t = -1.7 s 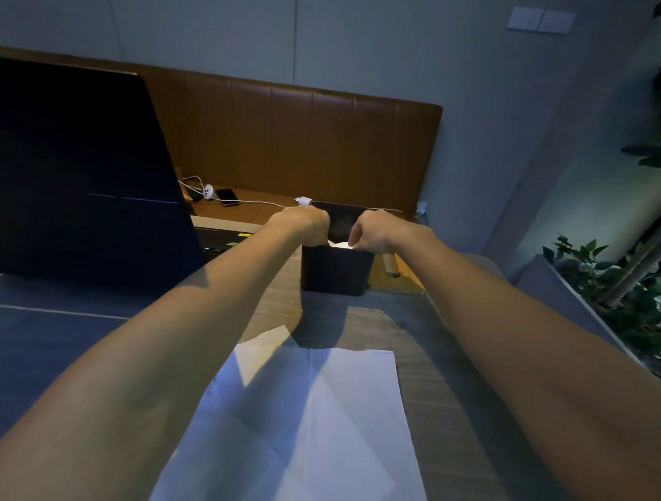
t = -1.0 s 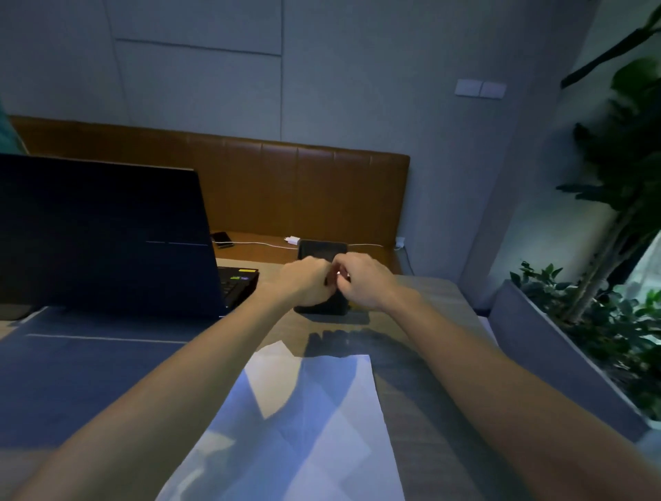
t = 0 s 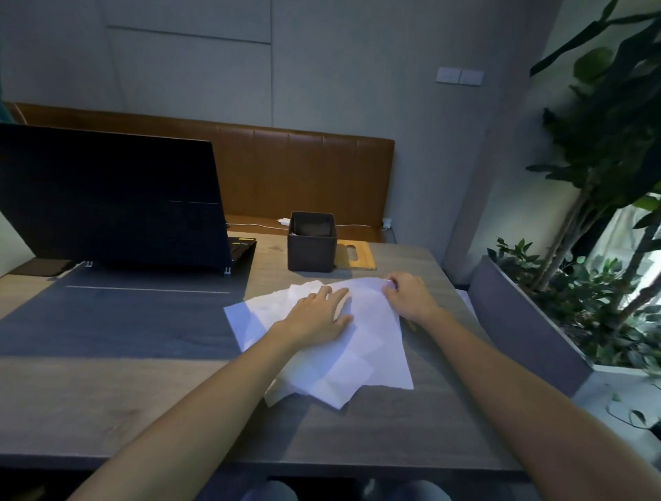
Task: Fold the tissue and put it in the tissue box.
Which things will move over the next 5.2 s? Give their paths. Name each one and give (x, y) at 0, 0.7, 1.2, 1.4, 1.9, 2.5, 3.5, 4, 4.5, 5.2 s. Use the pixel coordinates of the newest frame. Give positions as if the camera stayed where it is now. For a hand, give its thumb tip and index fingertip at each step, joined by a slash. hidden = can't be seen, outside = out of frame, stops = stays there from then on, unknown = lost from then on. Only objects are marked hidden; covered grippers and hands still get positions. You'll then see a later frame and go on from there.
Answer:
white tissue: (370, 333) (380, 330) (392, 325) (400, 328) (398, 326) (404, 328) (401, 327) (397, 332) (391, 315) (404, 341)
white tissue: (305, 356) (295, 353) (278, 358) (277, 363) (250, 364) stops
left hand: (351, 314)/(346, 291) (335, 317)/(328, 288) (316, 329)/(314, 301) (327, 324)/(325, 300) (344, 354)/(345, 313) (384, 318)/(381, 297) (389, 321)/(389, 300) (372, 291)/(364, 282) (370, 273)/(365, 272) (383, 345)/(375, 342)
right hand: (389, 287)/(386, 294) (400, 294)/(402, 280) (400, 316)/(399, 301) (402, 315)/(395, 299) (386, 329)/(385, 302) (417, 316)/(418, 299) (418, 297)/(431, 292) (419, 292)/(415, 290) (423, 280)/(421, 285) (464, 330)/(448, 348)

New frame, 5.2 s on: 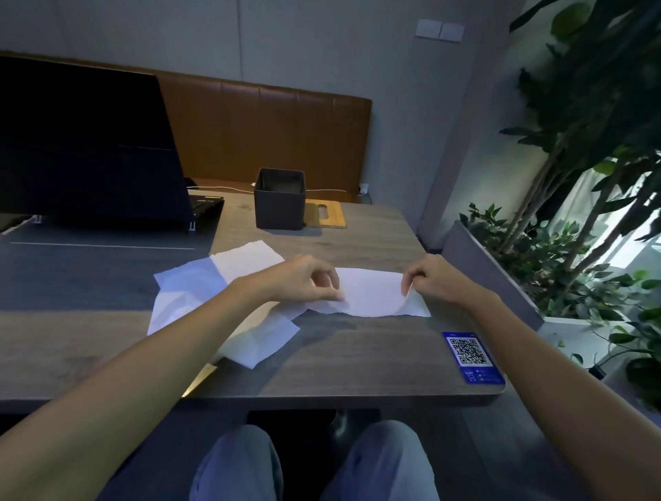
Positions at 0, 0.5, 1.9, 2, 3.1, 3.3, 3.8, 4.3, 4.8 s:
white tissue: (369, 292) (363, 294) (349, 279) (348, 275) (358, 272) (359, 269) (322, 281) (324, 278) (337, 277)
left hand: (345, 292)/(339, 291) (347, 275)/(341, 268) (343, 266)/(341, 258) (345, 275)/(342, 267) (350, 287)/(350, 270) (352, 284)/(349, 266) (293, 269)/(295, 262) (307, 274)/(306, 265) (332, 288)/(326, 273)
right hand: (424, 279)/(408, 296) (375, 280)/(373, 271) (358, 265)/(358, 259) (349, 273)/(349, 263) (387, 258)/(387, 251) (381, 242)/(384, 225) (300, 239)/(315, 227) (339, 270)/(339, 262) (354, 269)/(363, 273)

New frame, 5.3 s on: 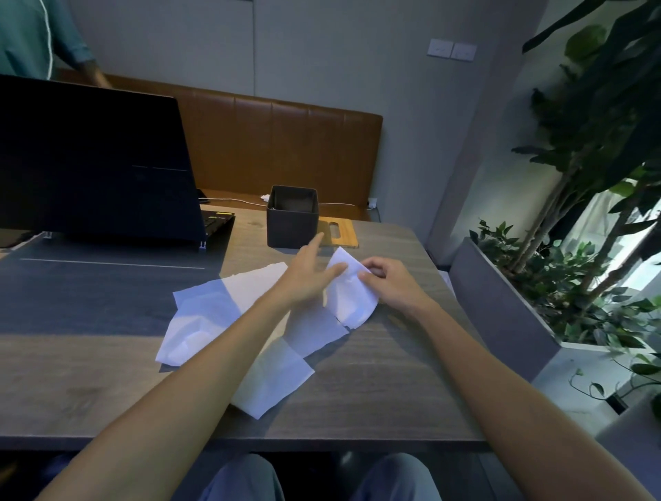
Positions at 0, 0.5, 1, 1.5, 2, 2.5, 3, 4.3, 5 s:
white tissue: (350, 289) (361, 288) (362, 309) (358, 296) (361, 299) (347, 277) (322, 224) (296, 213) hidden
left hand: (347, 260)/(326, 237) (343, 261)/(340, 263) (361, 297)/(361, 280) (359, 302)/(350, 277) (359, 303)/(348, 278) (330, 261)/(330, 265) (297, 212)/(296, 205) (286, 206)/(283, 199) (304, 207)/(298, 212)
right hand: (361, 272)/(354, 273) (375, 260)/(371, 263) (365, 295)/(361, 287) (360, 301)/(361, 282) (367, 287)/(373, 276) (368, 254)/(364, 253) (343, 220)/(353, 210) (309, 206)/(307, 205) (307, 204)/(305, 210)

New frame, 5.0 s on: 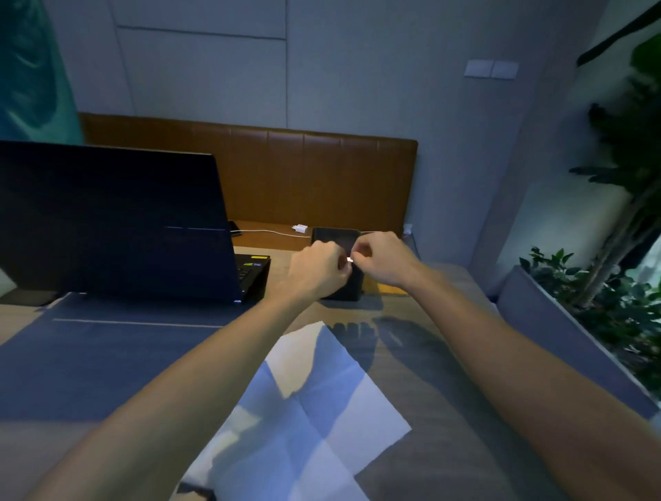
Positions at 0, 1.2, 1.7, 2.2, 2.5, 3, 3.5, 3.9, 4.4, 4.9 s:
white tissue: (320, 403) (383, 388) (382, 389) (387, 379) (386, 377) (377, 366) (390, 354) (399, 393) stops
left hand: (350, 258)/(343, 262) (342, 370)/(341, 352) (350, 378)/(347, 339) (373, 368)/(366, 333) (355, 358)/(345, 322) (340, 325)/(327, 311) (353, 302)/(350, 306) (333, 357)/(346, 366) (352, 340)/(363, 345) (366, 351)/(365, 351)
right hand: (354, 254)/(351, 261) (444, 361)/(426, 341) (410, 370)/(411, 348) (405, 353)/(410, 329) (409, 345)/(417, 323) (396, 322)/(394, 312) (420, 313)/(416, 298) (428, 375)/(419, 365) (411, 357)/(412, 358) (418, 355)/(418, 357)

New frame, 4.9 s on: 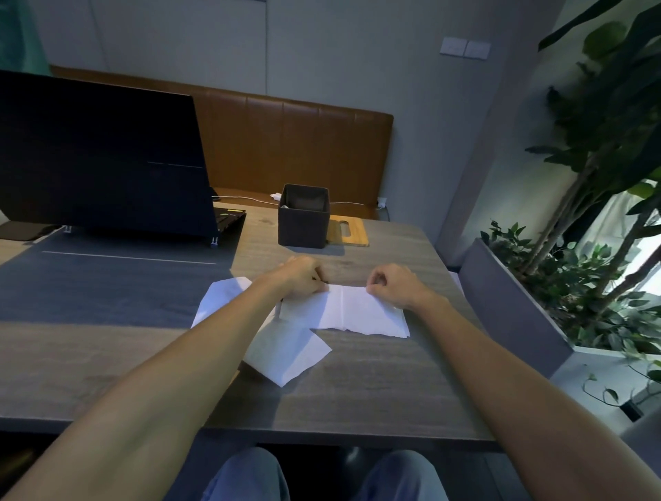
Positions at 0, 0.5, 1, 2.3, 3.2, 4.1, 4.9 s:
white tissue: (344, 309) (347, 306) (347, 300) (346, 302) (360, 292) (329, 297) (324, 293)
left hand: (325, 283)/(325, 284) (330, 289)/(319, 286) (323, 279)/(319, 271) (325, 301)/(315, 277) (341, 288)/(339, 276) (318, 298)/(324, 280) (317, 305)/(318, 279)
right hand: (368, 287)/(368, 288) (371, 281)/(368, 285) (379, 279)/(376, 277) (378, 291)/(386, 279) (380, 248)/(379, 240) (330, 284)/(331, 276) (324, 301)/(333, 280)

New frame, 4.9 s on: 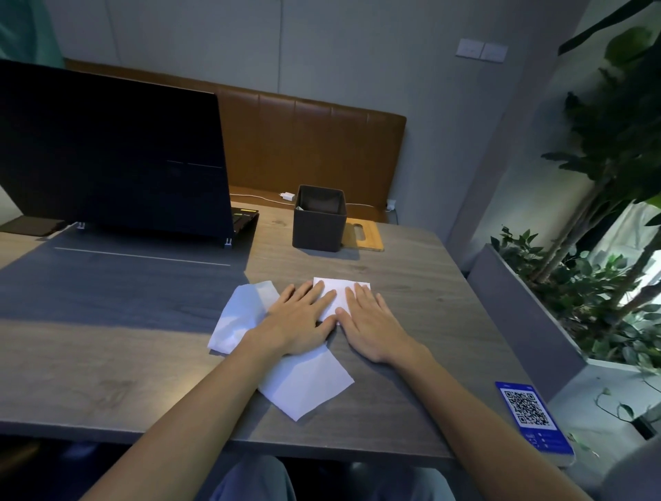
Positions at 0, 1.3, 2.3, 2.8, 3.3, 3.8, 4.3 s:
white tissue: (340, 299) (344, 300) (325, 195) (321, 206) (320, 216) (331, 212) (331, 212)
left hand: (334, 311)/(335, 284) (334, 303)/(322, 274) (307, 188)/(305, 194) (308, 198)/(306, 195) (310, 204)/(310, 198) (315, 193)/(316, 196) (308, 275)/(309, 279)
right hand: (341, 308)/(349, 285) (362, 285)/(367, 272) (348, 192)/(353, 188) (337, 203)/(335, 204) (326, 214)/(331, 213) (339, 200)/(337, 205) (303, 304)/(311, 301)

